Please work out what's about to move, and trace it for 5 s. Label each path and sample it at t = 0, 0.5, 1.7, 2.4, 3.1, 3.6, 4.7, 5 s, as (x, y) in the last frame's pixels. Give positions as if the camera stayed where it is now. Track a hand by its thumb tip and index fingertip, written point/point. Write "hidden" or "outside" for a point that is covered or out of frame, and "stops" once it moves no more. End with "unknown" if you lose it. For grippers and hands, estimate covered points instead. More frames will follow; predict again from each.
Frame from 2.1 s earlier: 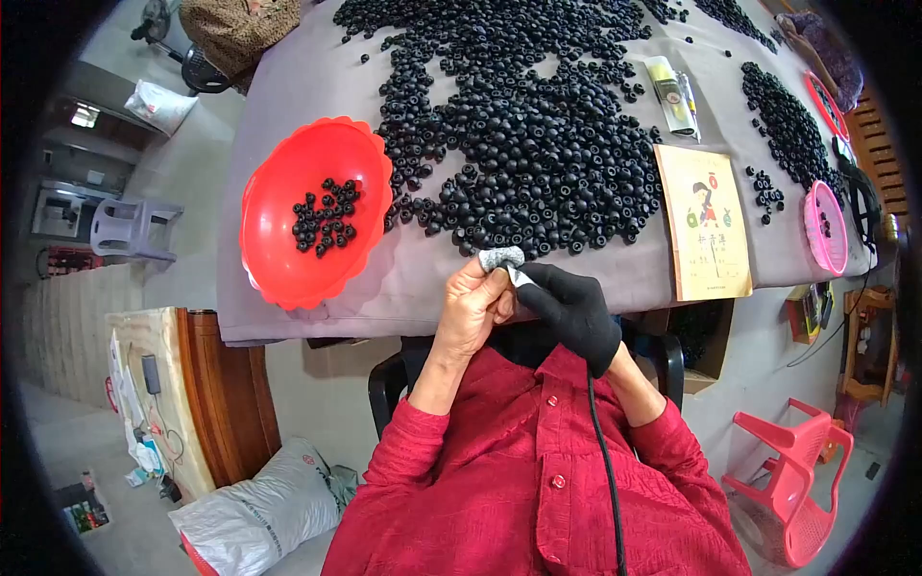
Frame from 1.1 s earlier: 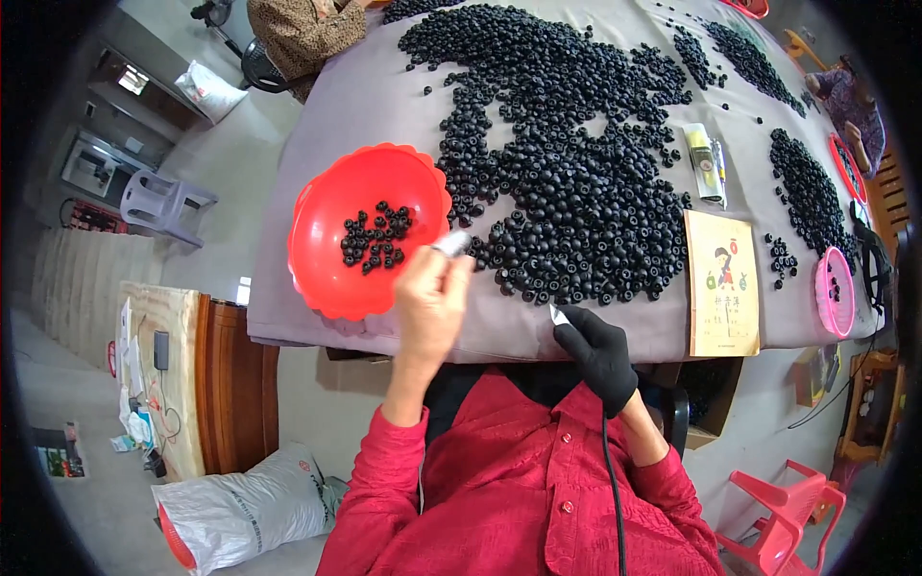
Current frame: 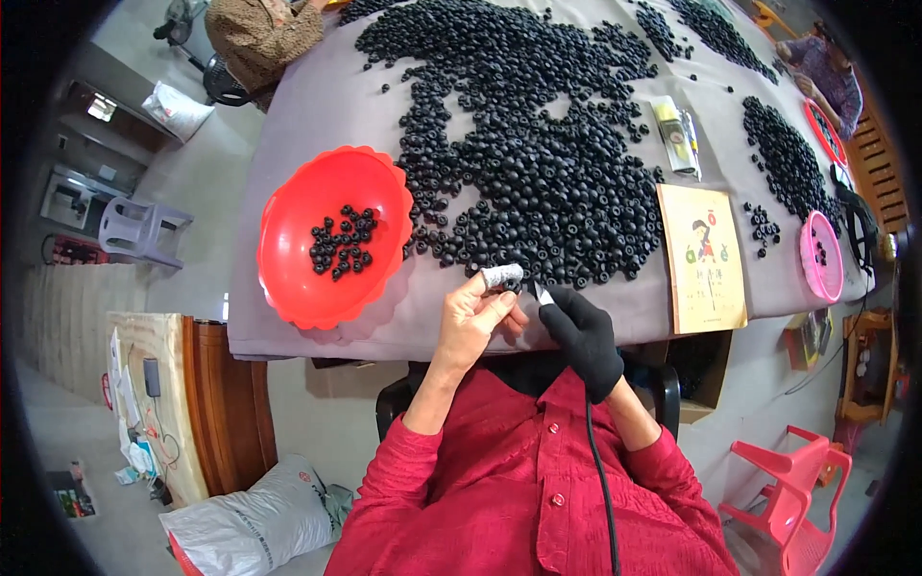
small trimming knife: (543, 295) (539, 301) (528, 313) (524, 311) (525, 316) (526, 311) (535, 308) (536, 309)
left hand: (511, 297)/(518, 278) (529, 299)/(535, 273) (512, 306)/(520, 293) (511, 304)/(523, 292) (509, 305)/(521, 297) (509, 303)/(523, 295) (449, 280)/(438, 252) (436, 263)/(417, 230)
right hand: (545, 314)/(540, 301) (541, 317)/(533, 300) (534, 328)/(525, 305) (531, 325)/(524, 305) (532, 330)/(525, 311) (533, 324)/(527, 308) (538, 322)/(536, 305) (539, 324)/(535, 307)

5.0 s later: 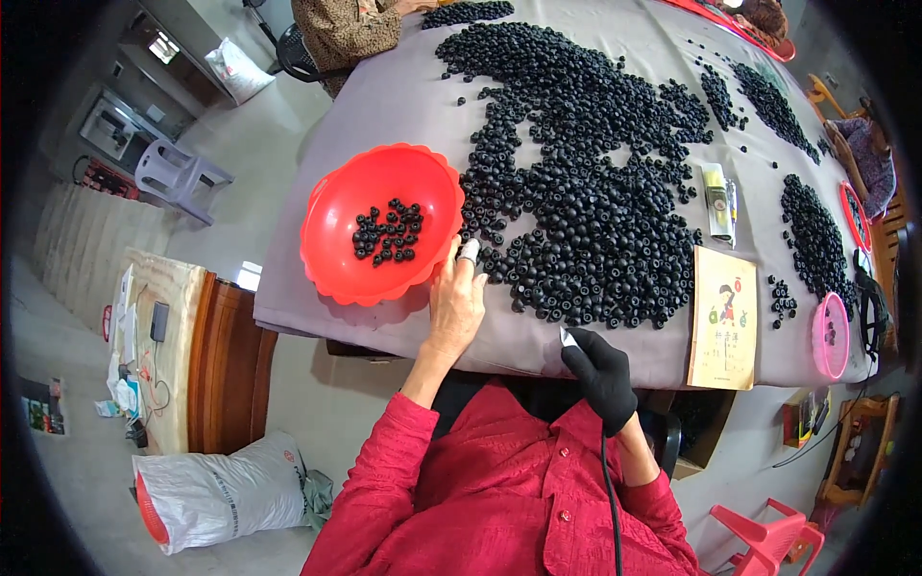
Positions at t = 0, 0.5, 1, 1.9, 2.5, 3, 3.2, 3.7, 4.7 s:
small trimming knife: (568, 338) (568, 339) (566, 339) (583, 324) (584, 334) (573, 345) (569, 347) stops
left hand: (481, 277)/(471, 243) (480, 281)/(484, 260) (475, 290)/(467, 282) (569, 339)/(572, 332) (564, 336)/(566, 342) (556, 332)/(566, 319) (556, 336)/(566, 322) stops
right hand: (568, 352)/(567, 336) (567, 352)/(566, 336) (567, 353)/(567, 336) (576, 336)/(578, 320) (572, 340)/(579, 321) (576, 357)/(572, 333) stops

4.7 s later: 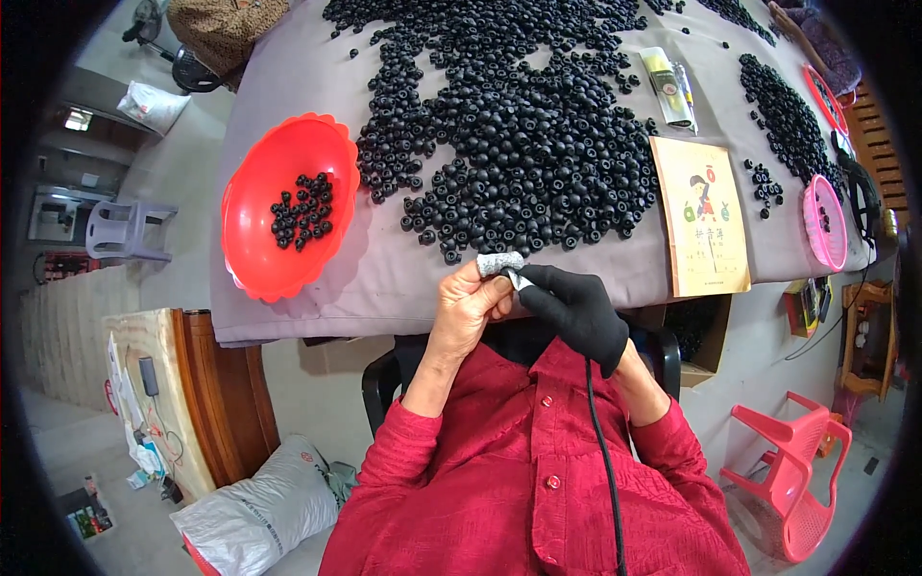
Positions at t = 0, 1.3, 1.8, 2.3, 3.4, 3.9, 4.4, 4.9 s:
small trimming knife: (519, 281) (525, 278) (531, 275) (530, 277) (516, 270) (541, 251) (518, 281) (517, 280)
left hand: (507, 276)/(515, 260) (512, 278)/(522, 262) (335, 228)/(335, 239) (417, 233)/(404, 225) (494, 270)/(495, 252) (493, 268)/(500, 249) (500, 273)/(504, 256) (502, 271)/(508, 255)
right hand: (529, 293)/(520, 271) (532, 292)/(523, 276) (535, 289)/(530, 272) (533, 290)/(528, 273) (519, 286)/(510, 266) (540, 269)/(532, 253) (524, 296)/(516, 270) (521, 295)/(513, 271)

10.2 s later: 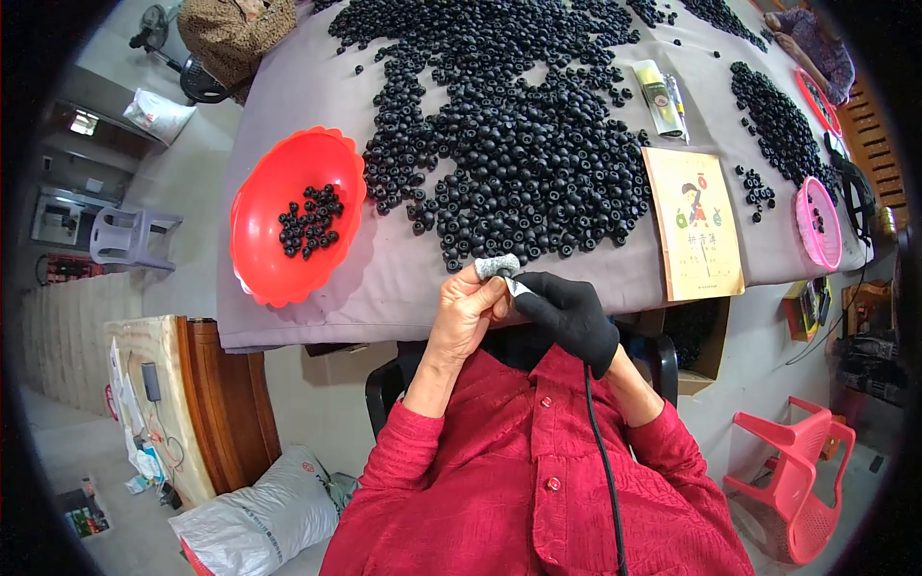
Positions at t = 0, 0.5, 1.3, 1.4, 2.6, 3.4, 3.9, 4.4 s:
small trimming knife: (516, 288) (523, 284) (518, 285) (520, 285) (530, 266) (529, 280) (519, 289) (515, 286)
black bead: (501, 275) (387, 254) hidden hidden hidden hidden hidden hidden
left hand: (501, 278)/(511, 263) (391, 260)/(387, 241) (427, 231)/(414, 220) (420, 228)/(412, 217) (507, 275)/(515, 278) (493, 267)/(502, 253) (501, 277)/(509, 260) (500, 276)/(509, 260)
right hand: (523, 300)/(515, 284) (526, 297)/(521, 284) (524, 300)/(519, 284) (524, 299)/(520, 283) (518, 278)/(521, 260) (531, 294)/(525, 270) (520, 305)/(517, 275) (521, 299)/(515, 273)

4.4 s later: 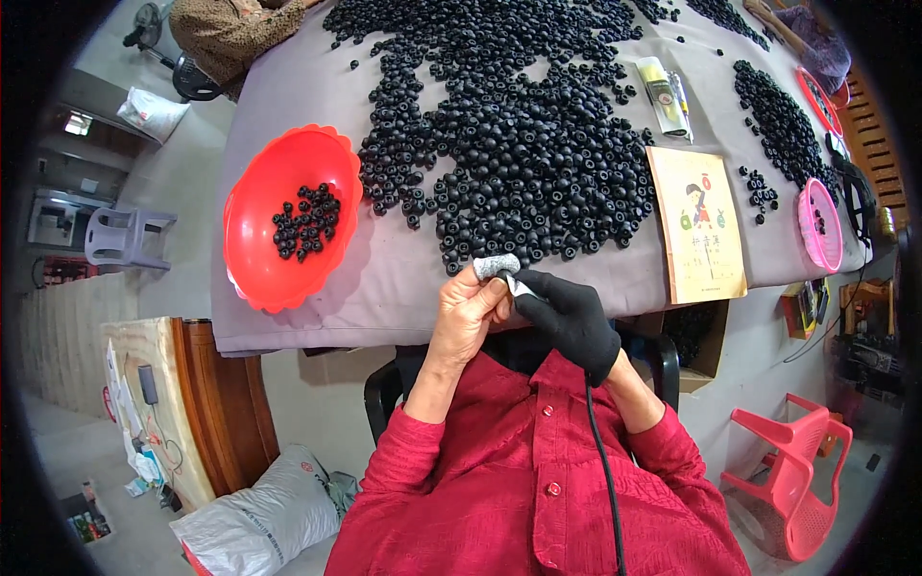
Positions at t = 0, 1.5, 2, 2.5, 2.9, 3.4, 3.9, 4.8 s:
small trimming knife: (517, 288) (531, 274) (527, 275) (541, 270) (539, 272) (526, 285) stops
black bead: hidden (413, 224) (402, 224) (437, 237) (468, 250) (511, 267) stops
left hand: (502, 278)/(511, 262) (413, 234)/(403, 228) (409, 229)/(402, 222) (512, 287)/(524, 288) (525, 299)/(531, 295) (507, 272)/(515, 260) stops
right hand: (524, 302)/(517, 275) (536, 292)/(532, 273) (535, 293)/(531, 272) (528, 286)/(531, 261) (528, 286)/(529, 263) (530, 301)/(522, 273) stops

